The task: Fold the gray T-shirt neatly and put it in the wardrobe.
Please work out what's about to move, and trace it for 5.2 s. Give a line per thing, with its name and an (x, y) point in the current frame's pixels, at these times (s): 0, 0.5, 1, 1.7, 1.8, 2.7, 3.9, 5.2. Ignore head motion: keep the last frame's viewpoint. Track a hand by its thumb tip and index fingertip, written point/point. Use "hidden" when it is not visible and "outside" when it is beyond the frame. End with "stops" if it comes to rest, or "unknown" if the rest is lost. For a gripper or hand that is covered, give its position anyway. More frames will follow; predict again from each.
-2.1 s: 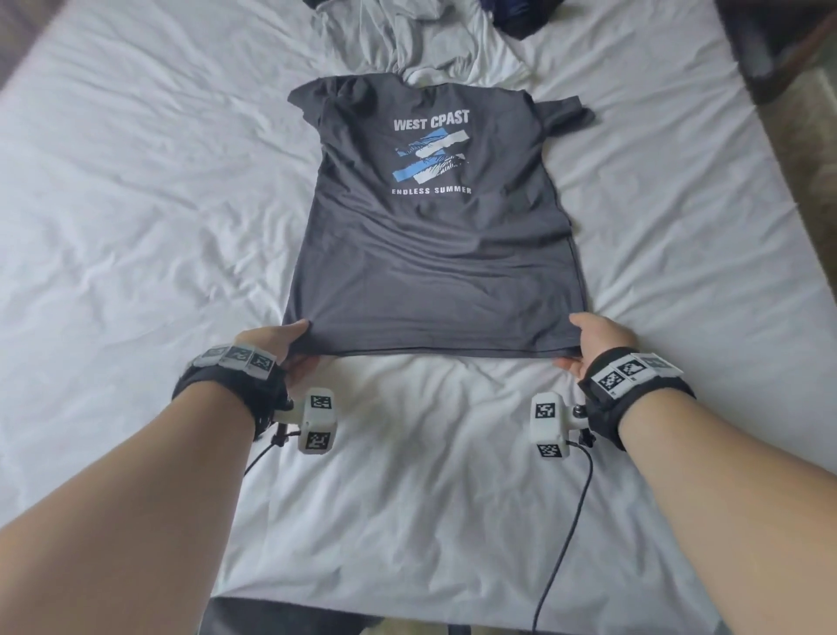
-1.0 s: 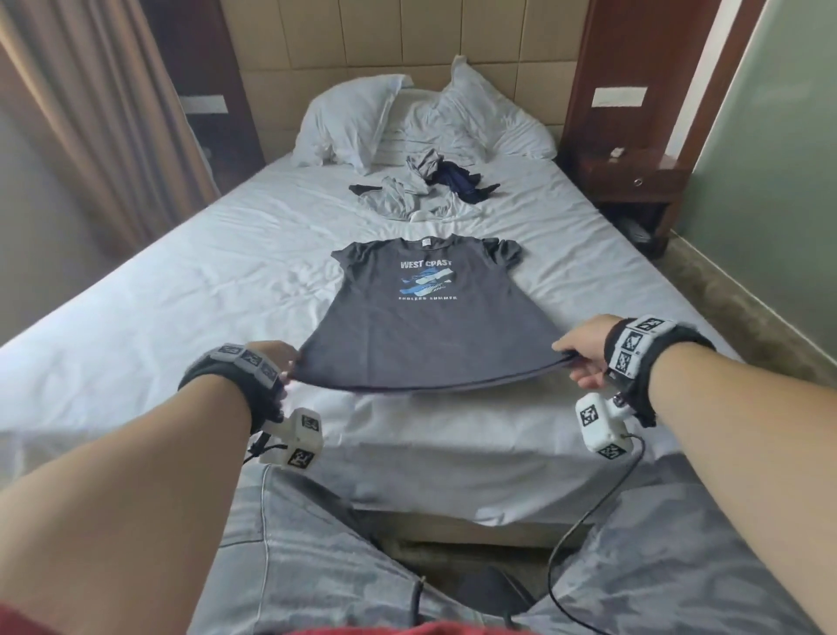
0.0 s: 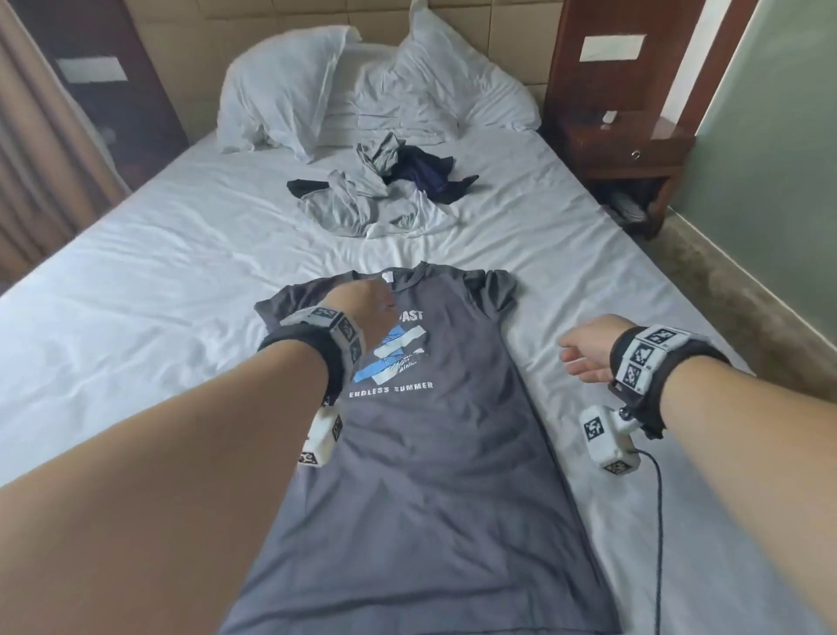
dark gray printed T-shirt: (418, 439) (418, 439) (472, 377) (467, 380) (468, 377) (440, 362) (419, 399) (365, 384)
left hand: (394, 307)/(391, 299) (451, 305)/(447, 291) (513, 299)/(489, 289) (479, 302)/(480, 279) (463, 302)/(480, 284) (441, 265)/(446, 279) (433, 310)/(437, 315) (273, 324)/(262, 327)
right hand: (561, 344)/(564, 340) (487, 284)/(503, 289) (540, 295)/(544, 292) (527, 289)/(535, 291) (526, 280)/(534, 279) (455, 276)/(450, 256) (463, 338)/(453, 287) (327, 335)/(341, 306)

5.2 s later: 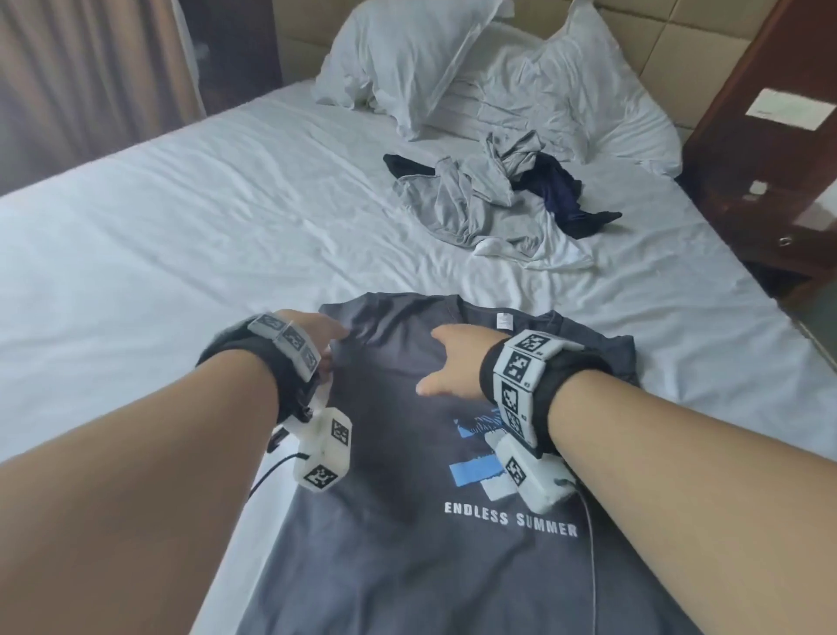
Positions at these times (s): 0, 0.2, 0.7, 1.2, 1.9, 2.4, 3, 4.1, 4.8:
dark gray printed T-shirt: (451, 478) (425, 464) (411, 456) (436, 472) (433, 475) (440, 475) (460, 504) (464, 485) (462, 488)
left hand: (340, 339)/(327, 344) (357, 342)/(347, 338) (358, 308)/(342, 307) (284, 334)/(260, 316) (282, 337)/(254, 324) (296, 299)/(276, 297) (350, 398)/(348, 388) (366, 367)/(348, 350) (361, 370)/(349, 353)
right hand: (418, 388)/(439, 344) (374, 381)/(400, 348) (342, 382)/(388, 304) (323, 382)/(370, 310) (294, 396)/(340, 308) (381, 302)/(394, 335) (438, 352)/(428, 340) (434, 363)/(443, 366) (401, 332)/(405, 320)

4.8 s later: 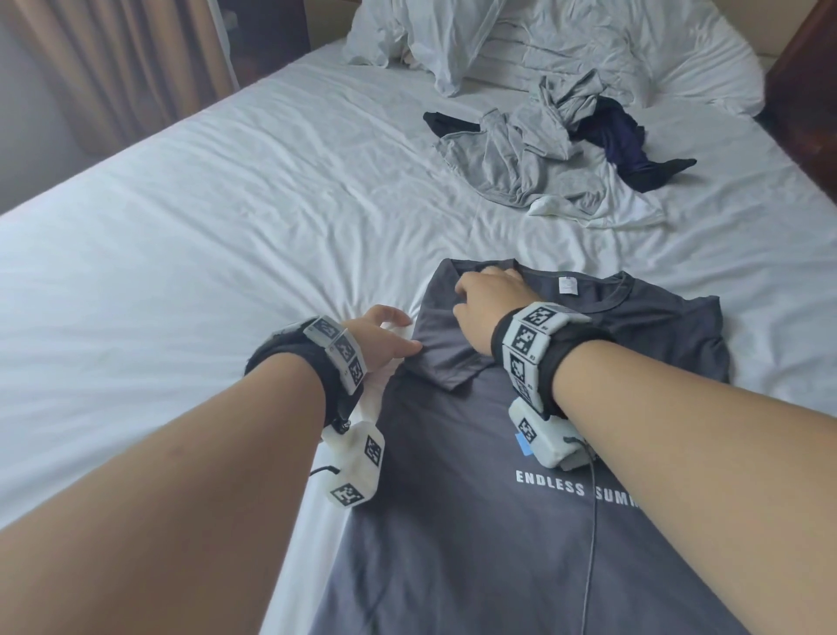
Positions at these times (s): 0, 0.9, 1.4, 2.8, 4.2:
dark gray printed T-shirt: (523, 458) (532, 469) (538, 482) stops
left hand: (419, 339)/(405, 323) (418, 354)/(406, 326) (410, 317)/(402, 319) outside outside
right hand: (460, 299)/(462, 287) (413, 366)/(458, 288) (441, 377)/(467, 293) outside outside

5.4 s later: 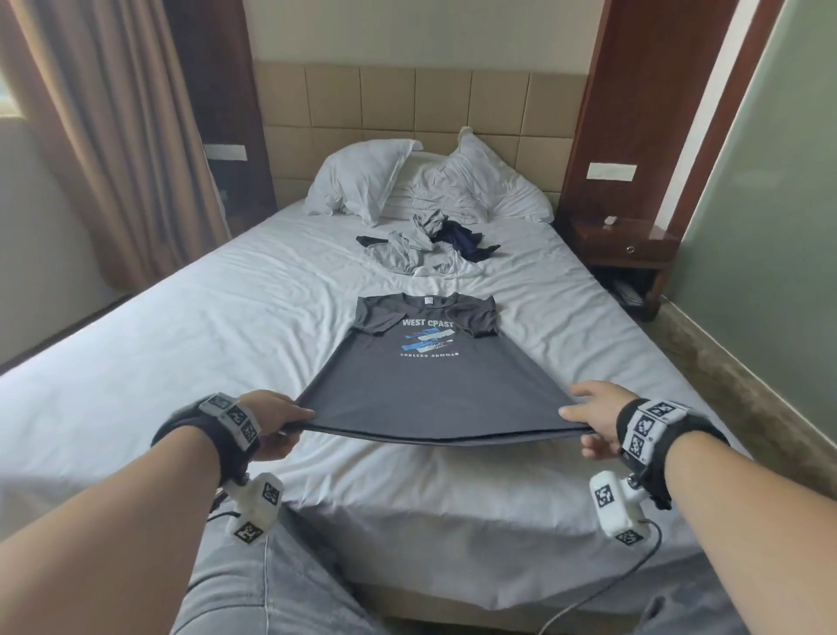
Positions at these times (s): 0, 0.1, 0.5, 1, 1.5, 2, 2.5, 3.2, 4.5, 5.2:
dark gray printed T-shirt: (429, 373) (431, 376) (433, 424) (435, 415) (435, 402) (433, 384) (430, 382) (430, 364) (432, 353) (431, 349)
left hand: (307, 428)/(294, 426) (301, 432)/(287, 436) (259, 484)/(243, 483) (255, 416)/(271, 417) (309, 381)/(309, 367) (331, 326)/(331, 329) (337, 319)/(338, 316) (348, 315)/(348, 311) (370, 375)/(370, 369) (355, 372)/(366, 373)
right hand: (564, 415)/(571, 392) (578, 429)/(581, 406) (613, 515)/(624, 514) (607, 424)/(603, 420) (578, 396)/(569, 370) (538, 325)/(539, 330) (518, 314)/(519, 319) (511, 318)/(511, 323) (503, 393)/(496, 372) (504, 376)/(504, 382)

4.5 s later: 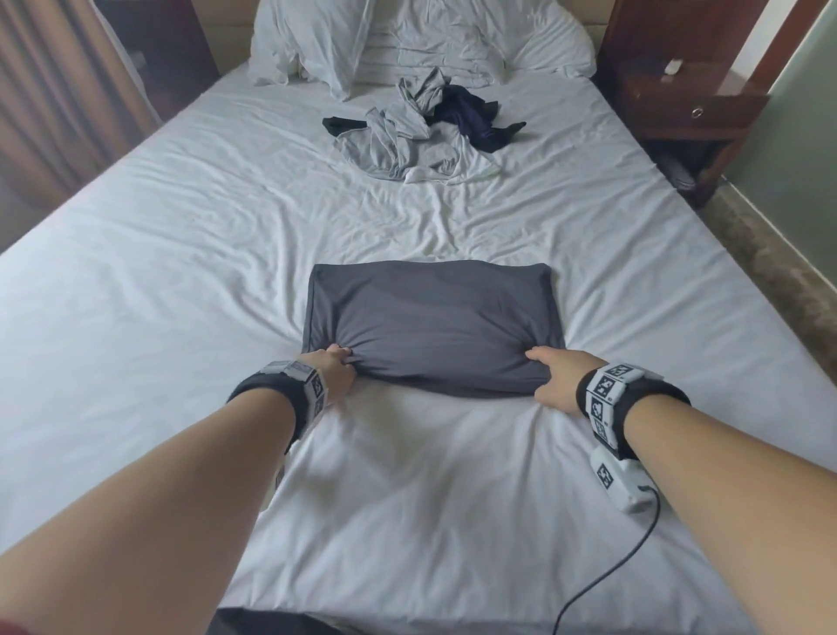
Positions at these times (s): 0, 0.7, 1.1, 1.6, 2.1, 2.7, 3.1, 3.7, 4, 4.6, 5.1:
dark gray printed T-shirt: (434, 327) (433, 319) (430, 320) (445, 372) (458, 477) (450, 437) (451, 410) (451, 410) (451, 410) (451, 410) (439, 407)
left hand: (347, 363)/(349, 347) (326, 360)/(343, 354) (303, 370)/(344, 345) (197, 292)/(211, 284) (257, 359)/(254, 349) (309, 327)/(308, 329) (312, 308)/(308, 308) (455, 409)/(419, 356) (463, 419)/(422, 366) (468, 305)/(451, 304) (443, 423)/(456, 376)
right hand: (539, 389)/(528, 350) (540, 358)/(539, 367) (545, 353)/(552, 364) (651, 293)/(679, 321) (632, 380)/(661, 403) (574, 327)/(583, 336) (557, 281)/(573, 272) (536, 391)/(556, 348) (506, 417)/(525, 370) (582, 400)/(604, 386) (578, 419)/(595, 423)

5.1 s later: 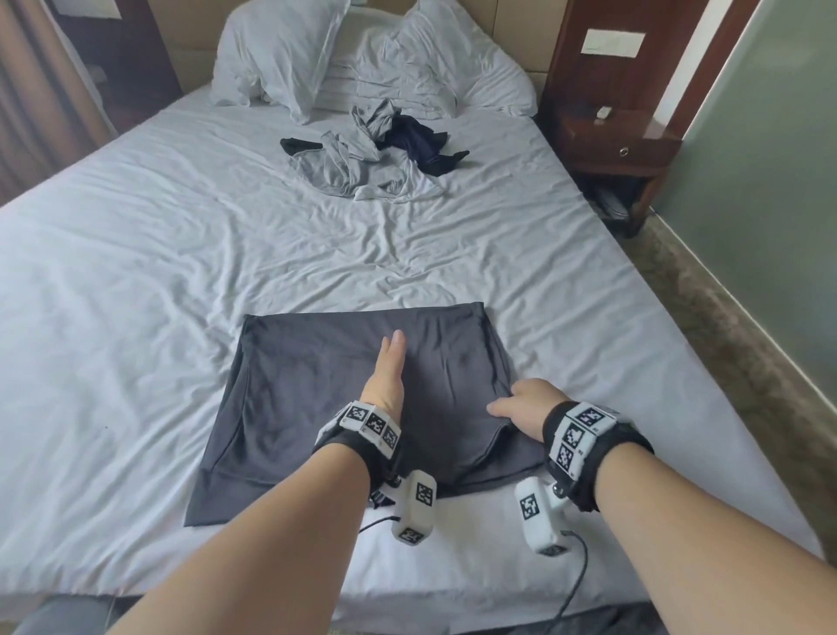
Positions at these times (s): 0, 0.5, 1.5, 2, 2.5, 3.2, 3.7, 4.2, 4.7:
dark gray printed T-shirt: (366, 399) (309, 401) (298, 417) (298, 417) (306, 421) (314, 427) (303, 422) (281, 388) (403, 352)
left hand: (373, 417)/(389, 374) (261, 301)/(291, 342) (198, 360)/(194, 373) (259, 318)/(251, 333) (256, 335)/(236, 336) (271, 327)/(246, 349) (271, 334)/(251, 328) (345, 256)/(324, 236) (459, 162)/(427, 105)
right hand: (490, 406)/(506, 410) (302, 341)/(311, 347) (356, 371)/(362, 376) (367, 322)/(378, 323) (355, 315)/(376, 321) (370, 323)/(384, 326) (362, 324)/(373, 330) (337, 261)/(348, 201) (444, 125)/(437, 128)

